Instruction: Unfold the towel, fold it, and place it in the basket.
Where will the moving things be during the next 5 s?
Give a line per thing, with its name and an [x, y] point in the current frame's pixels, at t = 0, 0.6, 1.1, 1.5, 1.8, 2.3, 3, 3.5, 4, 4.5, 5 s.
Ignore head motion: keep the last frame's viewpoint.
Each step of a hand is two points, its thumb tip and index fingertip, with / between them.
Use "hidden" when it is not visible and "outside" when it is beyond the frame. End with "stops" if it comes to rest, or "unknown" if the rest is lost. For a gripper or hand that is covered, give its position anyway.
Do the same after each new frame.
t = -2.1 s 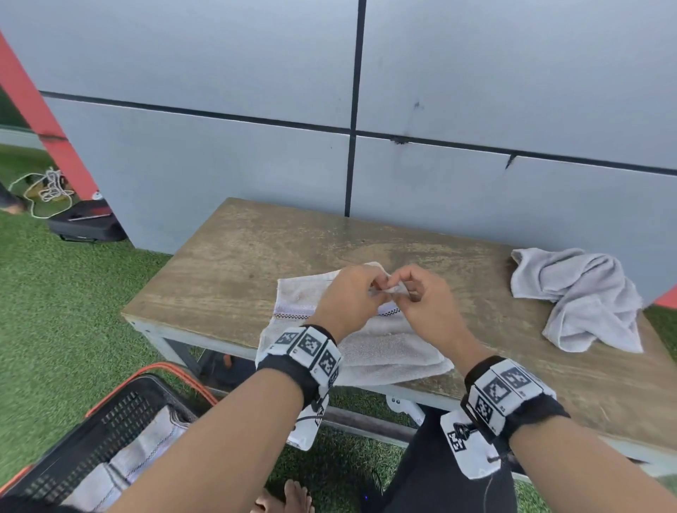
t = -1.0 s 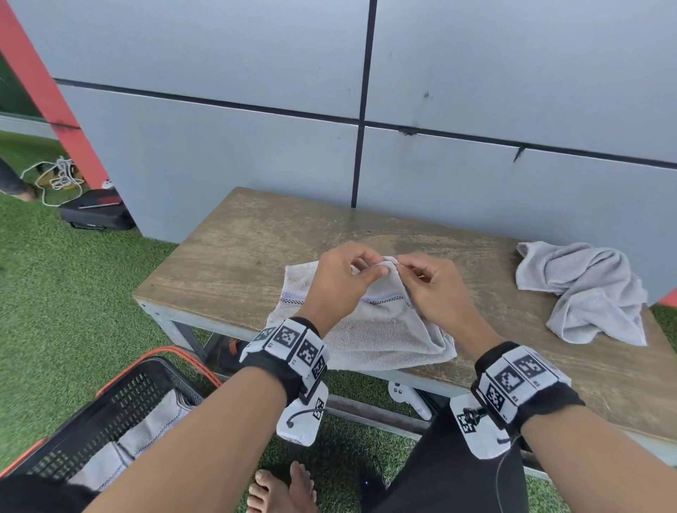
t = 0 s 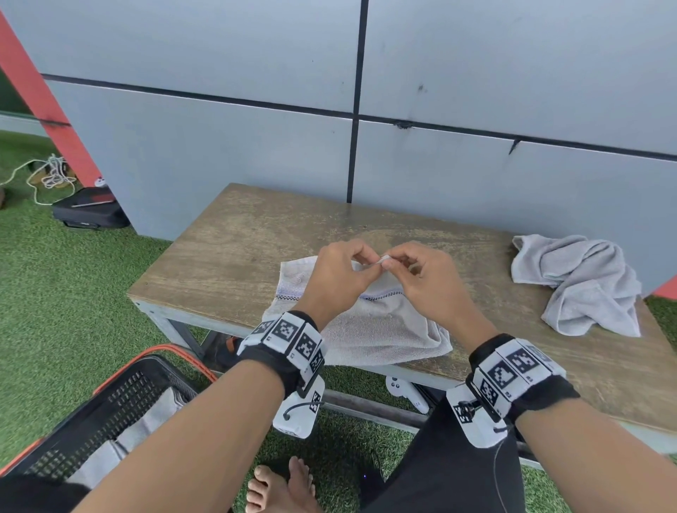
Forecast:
light grey towel with checkered stripe: [360, 319] [374, 314] [386, 308] [390, 309] [392, 310] [389, 309] [356, 147] [342, 294] [343, 290] [344, 289] [343, 310]
left hand: [386, 261]/[378, 267] [380, 277]/[376, 281] [331, 271]/[317, 286] [303, 284]/[295, 290] [300, 289]/[297, 286] [287, 276]/[291, 277] [238, 79]/[241, 84] [260, 322]/[262, 327] [262, 303]/[257, 310] [262, 285]/[258, 297] [263, 305]/[261, 318]
right hand: [385, 262]/[381, 264] [403, 247]/[400, 252] [444, 210]/[440, 212] [460, 210]/[456, 214] [467, 213]/[462, 218] [469, 216]/[465, 221] [488, 92]/[482, 102] [431, 316]/[424, 322] [433, 286]/[426, 296] [435, 277]/[428, 288] [433, 292]/[430, 303]

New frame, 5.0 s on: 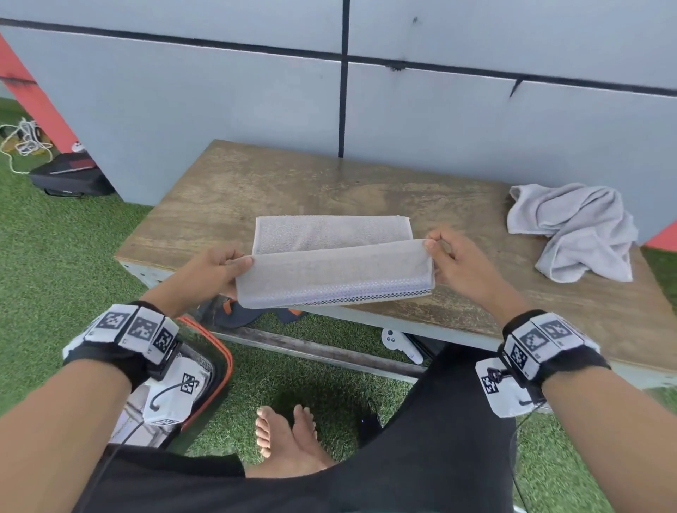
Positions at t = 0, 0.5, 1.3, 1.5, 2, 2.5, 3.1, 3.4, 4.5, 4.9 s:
light grey towel with checkered stripe: [334, 262] [346, 264] [342, 259] [341, 259] [343, 263] [342, 262] [342, 263] [342, 269] [337, 245] [337, 245]
left hand: [253, 261]/[251, 273] [265, 232]/[261, 244] [273, 226]/[266, 233] [267, 226]/[263, 231] [270, 236]/[262, 250] [268, 226]/[260, 235] [268, 232]/[263, 231] [267, 239]/[258, 245] [265, 258]/[251, 266] [255, 255]/[239, 266]
right hand: [426, 241]/[423, 252] [432, 223]/[428, 233] [409, 218]/[410, 226] [410, 218]/[408, 225] [415, 228]/[411, 238] [408, 223]/[407, 234] [403, 228]/[405, 234] [405, 234]/[412, 240] [414, 254]/[425, 267] [426, 249]/[439, 266]

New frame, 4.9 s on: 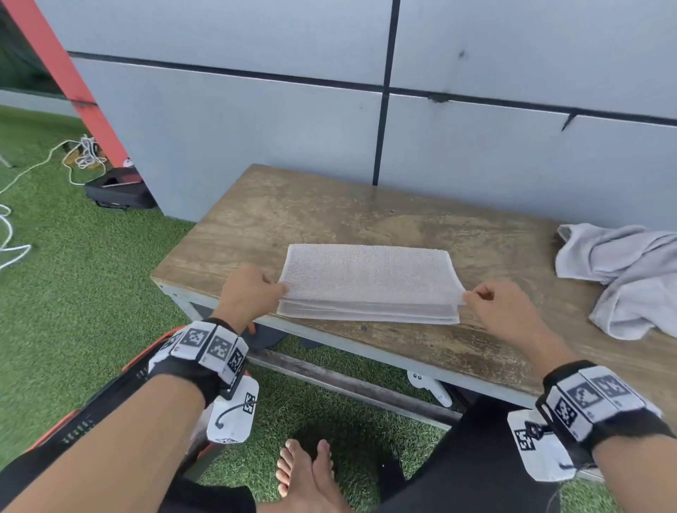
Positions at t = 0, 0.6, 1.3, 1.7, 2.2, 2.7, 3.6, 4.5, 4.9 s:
light grey towel with checkered stripe: [370, 282] [370, 287] [368, 293] [365, 294] [366, 292] [364, 293] [362, 294] [362, 288] [369, 286]
left hand: [285, 286]/[269, 299] [288, 285]/[278, 296] [281, 305]/[268, 308] [284, 313]/[275, 298] [359, 284]/[357, 259] [347, 283]/[338, 255] [311, 280]/[299, 258] [310, 309]/[289, 300] [336, 297]/[324, 308]
right hand: [466, 292]/[479, 312] [461, 305]/[469, 313] [462, 324]/[474, 330] [456, 323]/[464, 321] [365, 285]/[367, 260] [369, 288]/[379, 259] [389, 321]/[392, 290] [394, 324]/[377, 278] [378, 376]/[365, 302]

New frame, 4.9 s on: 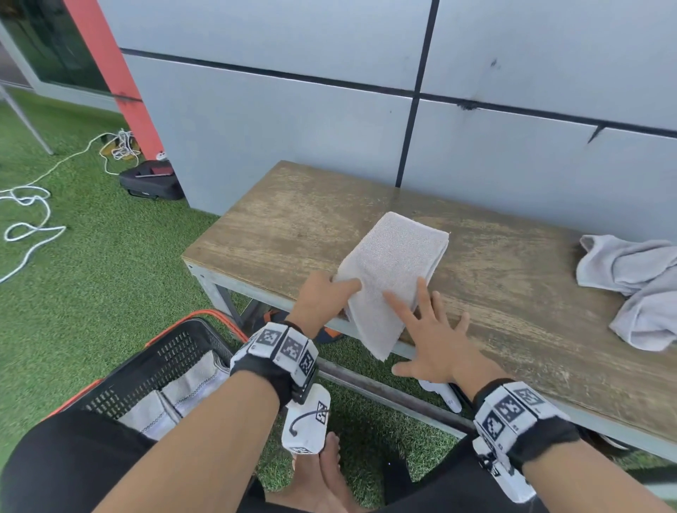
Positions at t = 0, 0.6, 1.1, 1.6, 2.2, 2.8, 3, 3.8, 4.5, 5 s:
light grey towel with checkered stripe: [391, 277] [380, 282] [389, 285] [390, 287] [390, 287] [389, 288] [384, 287] [313, 284] [180, 345] [191, 379]
left hand: [359, 284]/[347, 295] [335, 257]/[347, 269] [358, 273]/[356, 244] [360, 262]/[351, 262] [364, 249]/[349, 249] [373, 273]/[373, 251] [364, 266]/[348, 249] [304, 293]/[301, 288] [179, 366]/[172, 375] [184, 411]/[183, 421]
right hand: [395, 366]/[386, 293] [409, 281]/[423, 314] [413, 279]/[417, 299] [420, 278]/[432, 298] [429, 268]/[435, 285] [394, 283]/[396, 259] [395, 282]/[399, 261] [338, 292]/[347, 287] [203, 341]/[207, 294] [214, 377]/[195, 370]

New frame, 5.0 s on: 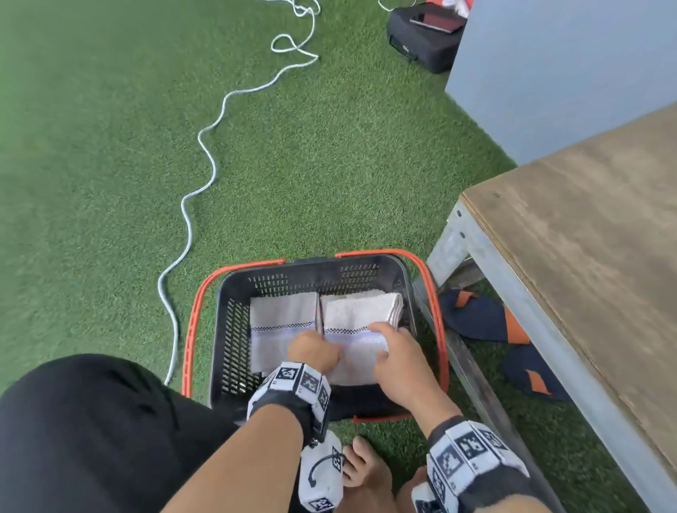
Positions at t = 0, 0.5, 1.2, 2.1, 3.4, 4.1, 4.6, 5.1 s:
light grey towel with checkered stripe: [360, 333] [351, 319] [385, 349] stops
left hand: [334, 355]/[327, 359] [332, 344]/[322, 336] [389, 273]/[389, 262] outside unknown
right hand: [385, 355]/[368, 326] [370, 336]/[377, 307] [420, 280]/[418, 266] outside unknown

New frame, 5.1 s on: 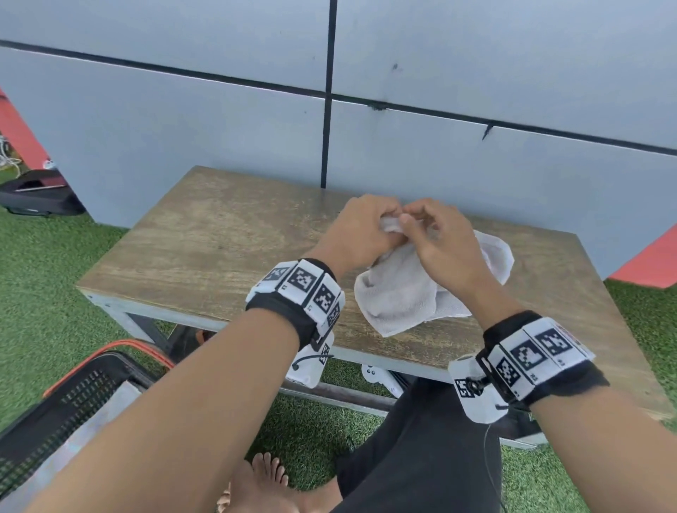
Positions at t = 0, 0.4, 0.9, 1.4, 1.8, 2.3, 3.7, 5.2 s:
plain light grey towel: [423, 280] [416, 276] [387, 252] [375, 261] [355, 247] [333, 266] [336, 280] [315, 240]
left hand: [396, 236]/[395, 236] [381, 235]/[373, 226] [367, 194]/[348, 203] [381, 217]/[357, 220] [352, 226]/[319, 230] [352, 213]/[348, 224] [353, 226]/[331, 225] [311, 154]/[307, 163]
right hand: [402, 219]/[398, 218] [383, 228]/[392, 230] [406, 206]/[415, 187] [374, 200]/[380, 209] [422, 189]/[426, 199] [370, 207]/[375, 214] [352, 229]/[346, 216] [348, 182]/[367, 193]

